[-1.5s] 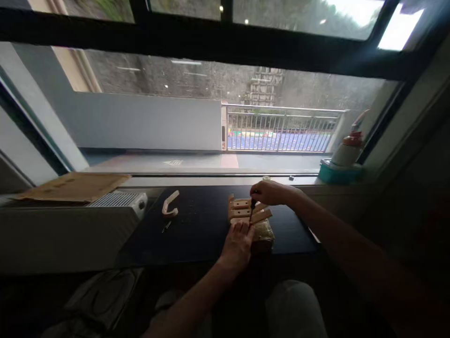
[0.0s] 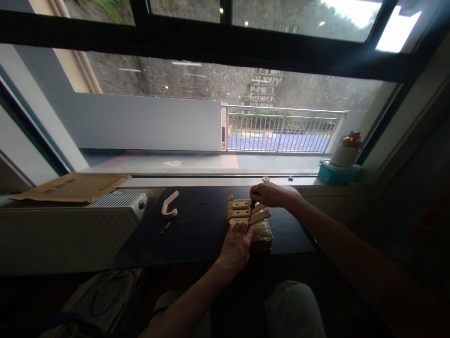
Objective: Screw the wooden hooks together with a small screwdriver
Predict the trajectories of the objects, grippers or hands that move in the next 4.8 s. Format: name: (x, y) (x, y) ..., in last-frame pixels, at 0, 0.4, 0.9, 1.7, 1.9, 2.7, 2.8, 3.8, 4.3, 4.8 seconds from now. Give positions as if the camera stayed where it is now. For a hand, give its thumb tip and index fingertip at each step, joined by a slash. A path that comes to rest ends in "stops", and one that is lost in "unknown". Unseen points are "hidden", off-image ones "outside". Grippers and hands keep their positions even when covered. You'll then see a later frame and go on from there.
small black-handled screwdriver: (252, 206) (253, 207) (253, 207) (262, 205) (258, 222) (257, 224) (256, 226) (255, 208) (252, 205) (251, 206)
left hand: (249, 251)/(254, 226) (249, 250)/(255, 227) (249, 250)/(255, 227) (249, 250)/(255, 227) (248, 249)/(256, 228) (250, 239)/(254, 227) (250, 242)/(255, 227) (251, 245)/(255, 227) stops
right hand: (252, 196)/(252, 199) (253, 199)/(254, 203) (252, 200)/(249, 198) (264, 204)/(263, 204) (266, 228)/(260, 224) (268, 235)/(256, 222) (267, 233)/(257, 222) (258, 202)/(259, 202) (251, 203)/(252, 203) (250, 203)/(252, 203)

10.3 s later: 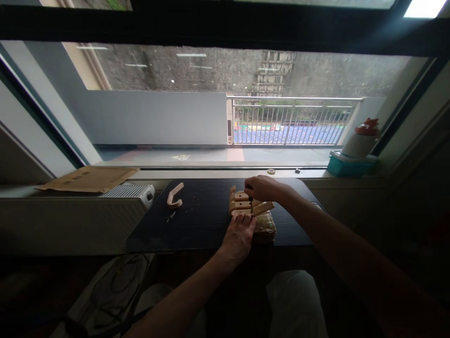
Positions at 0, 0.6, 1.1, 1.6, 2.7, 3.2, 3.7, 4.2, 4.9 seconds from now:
right hand: (246, 191)/(247, 192) (247, 188)/(251, 190) (250, 190)/(252, 192) (251, 192)/(252, 194) (255, 192)/(252, 194) (253, 193)/(253, 194) (253, 189)/(251, 190) (250, 186)/(251, 187) (249, 187)/(248, 186)

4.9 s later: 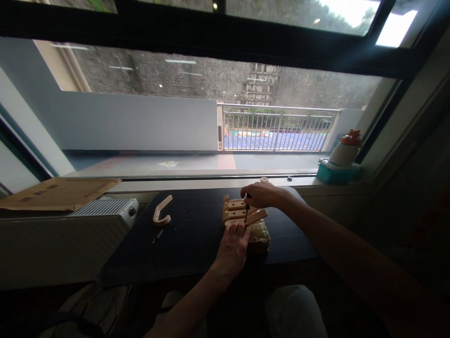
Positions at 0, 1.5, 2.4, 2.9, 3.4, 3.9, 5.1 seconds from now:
small black-handled screwdriver: (247, 208) (247, 208) (257, 209) (254, 222) (252, 222) (255, 209) (239, 192)
right hand: (246, 201)/(244, 200) (247, 200)/(245, 202) (257, 213)/(258, 215) (262, 226)/(256, 222) (261, 226)/(254, 222) (262, 212)/(258, 213) (241, 200)/(240, 200)

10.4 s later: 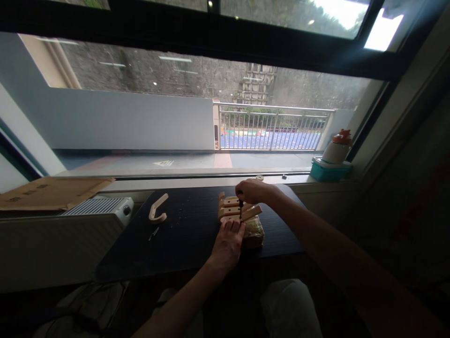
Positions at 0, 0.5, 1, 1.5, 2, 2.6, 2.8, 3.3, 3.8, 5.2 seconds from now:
left hand: (241, 244)/(246, 224) (242, 243)/(246, 224) (240, 242)/(246, 222) (223, 222)/(214, 214) (228, 217)/(222, 218) (225, 218)/(214, 211) (228, 221)/(234, 216) (236, 219)/(236, 226) stops

